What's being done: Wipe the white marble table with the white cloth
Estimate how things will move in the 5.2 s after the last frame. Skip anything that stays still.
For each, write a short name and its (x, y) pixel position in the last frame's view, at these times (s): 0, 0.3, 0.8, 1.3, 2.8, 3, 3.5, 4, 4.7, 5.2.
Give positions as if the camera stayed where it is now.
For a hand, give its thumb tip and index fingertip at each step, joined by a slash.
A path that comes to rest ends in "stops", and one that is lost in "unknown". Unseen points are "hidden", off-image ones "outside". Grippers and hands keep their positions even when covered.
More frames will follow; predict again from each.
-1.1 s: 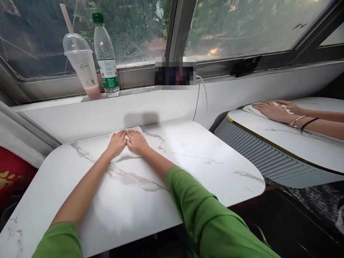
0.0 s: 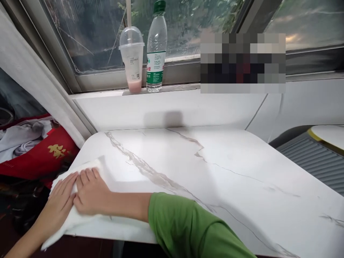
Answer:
white cloth: (76, 199) (103, 148) (125, 166) (147, 189) (200, 147) (202, 145) (303, 210) (242, 148) (244, 170) (237, 205)
left hand: (72, 193)/(78, 175) (103, 143)/(104, 138) (124, 162)/(125, 150) (146, 182)/(148, 165) (207, 145)/(201, 134) (209, 143)/(203, 133) (331, 208)/(302, 177) (251, 144)/(245, 134) (250, 170)/(246, 154) (241, 195)/(234, 174)
right hand: (73, 196)/(78, 174) (103, 145)/(104, 139) (126, 161)/(123, 150) (148, 181)/(144, 164) (207, 141)/(197, 135) (209, 140)/(200, 133) (321, 195)/(293, 174) (250, 140)/(240, 133) (251, 165)/(242, 150) (237, 199)/(229, 176)

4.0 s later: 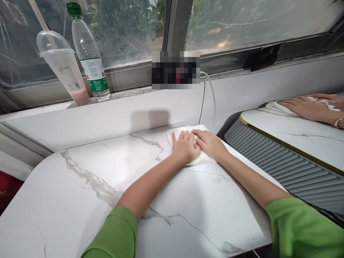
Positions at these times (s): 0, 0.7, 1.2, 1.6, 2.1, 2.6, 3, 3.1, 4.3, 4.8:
white cloth: (193, 146) (194, 170) (187, 214) (157, 152) (154, 207) (124, 168) (121, 164) (118, 174) (80, 167) (102, 221)
left hand: (197, 143)/(192, 133) (196, 170)/(193, 154) (188, 203)/(183, 178) (155, 144)/(154, 137) (152, 200)/(154, 178) (121, 161)/(123, 152) (117, 158)/(119, 149) (115, 168)/(118, 157) (76, 160)/(80, 153) (101, 212)/(103, 189)
right hand: (197, 138)/(190, 133) (198, 164)/(191, 150) (187, 206)/(179, 182) (158, 146)/(155, 138) (154, 199)/(153, 177) (123, 163)/(123, 152) (121, 160)/(121, 149) (118, 170)/(119, 157) (80, 162)/(80, 154) (104, 214)/(99, 193)

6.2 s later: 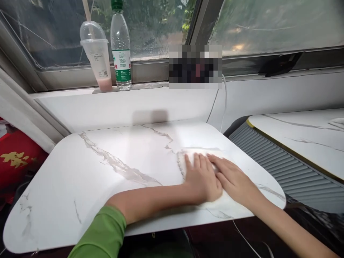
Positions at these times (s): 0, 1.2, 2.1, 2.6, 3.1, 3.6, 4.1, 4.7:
white cloth: (214, 182) (189, 162) (162, 140) (150, 198) (133, 145) (124, 160) (43, 209) (87, 149)
left hand: (219, 176)/(207, 156) (191, 159)/(189, 146) (161, 136)/(161, 128) (150, 192)/(153, 172) (130, 138)/(133, 133) (122, 154)/(124, 145) (38, 205)/(43, 186) (85, 145)/(88, 137)
right hand: (217, 170)/(205, 157) (191, 156)/(186, 144) (164, 134)/(160, 127) (152, 191)/(148, 171) (134, 140)/(132, 134) (125, 155)/(124, 145) (38, 206)/(42, 185) (88, 146)/(88, 138)

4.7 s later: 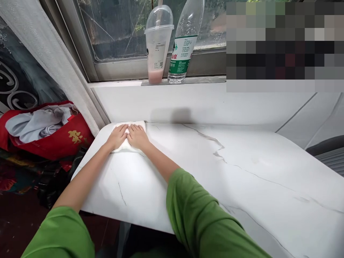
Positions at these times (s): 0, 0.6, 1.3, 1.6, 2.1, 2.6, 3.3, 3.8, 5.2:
white cloth: (127, 138) (149, 191) (169, 151) (202, 204) (198, 145) (215, 171) (299, 180) (246, 143) (202, 179)
left hand: (126, 133)/(128, 126) (148, 185)/(150, 166) (166, 146)/(164, 136) (206, 199)/(201, 175) (197, 139)/(196, 130) (217, 164)/(208, 147) (309, 177)/(289, 155) (250, 137)/(243, 127) (203, 174)/(202, 158)
right hand: (129, 134)/(128, 127) (150, 186)/(145, 167) (170, 146)/(164, 137) (205, 199)/(194, 174) (202, 139)/(194, 131) (220, 163)/(207, 150) (307, 174)/(283, 157) (253, 137)/(241, 129) (205, 174)/(199, 154)

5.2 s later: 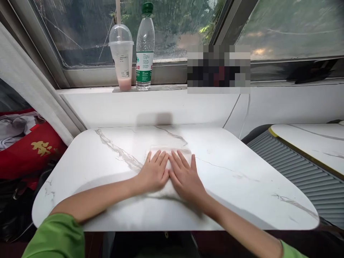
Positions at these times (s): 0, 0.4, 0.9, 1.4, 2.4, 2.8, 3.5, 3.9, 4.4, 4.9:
white cloth: (169, 174) (151, 191) (134, 150) (67, 209) (140, 182) (155, 164) (210, 179) (231, 165) (198, 142) (209, 198)
left hand: (169, 170)/(168, 155) (152, 185)/(150, 167) (132, 143)/(134, 135) (64, 202)/(70, 181) (139, 174)/(140, 158) (155, 158)/(156, 146) (217, 176)/(205, 157) (240, 163)/(231, 147) (201, 138)/(198, 129) (215, 197)/(210, 173)
right hand: (170, 169)/(165, 153) (155, 186)/(145, 168) (134, 147)/(131, 138) (63, 211)/(65, 186) (141, 177)/(135, 162) (157, 158)/(150, 149) (214, 173)/(200, 159) (240, 160)/(224, 148) (203, 138)/(194, 131) (213, 194)/(204, 172)

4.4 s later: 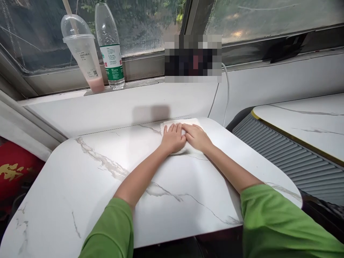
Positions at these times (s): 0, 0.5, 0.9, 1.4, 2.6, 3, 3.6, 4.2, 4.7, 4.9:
white cloth: (182, 138) (193, 200) (171, 148) (162, 159) (127, 168) (56, 233) (94, 151) (131, 207) (143, 141) (145, 140)
left hand: (183, 134)/(181, 124) (198, 200)/(192, 173) (170, 142)/(169, 131) (162, 151)/(162, 140) (124, 161)/(128, 149) (55, 222)/(59, 198) (90, 144)/(93, 139) (130, 200)/(131, 177) (141, 136)/(141, 128) (142, 138)/(141, 129)
right hand: (186, 133)/(177, 126) (197, 196)/(186, 173) (171, 142)/(164, 134) (164, 151)/(161, 142) (128, 161)/(127, 150) (53, 230)/(58, 200) (91, 148)/(90, 142) (132, 199)/(123, 182) (145, 135)/(138, 131) (146, 135)/(139, 131)

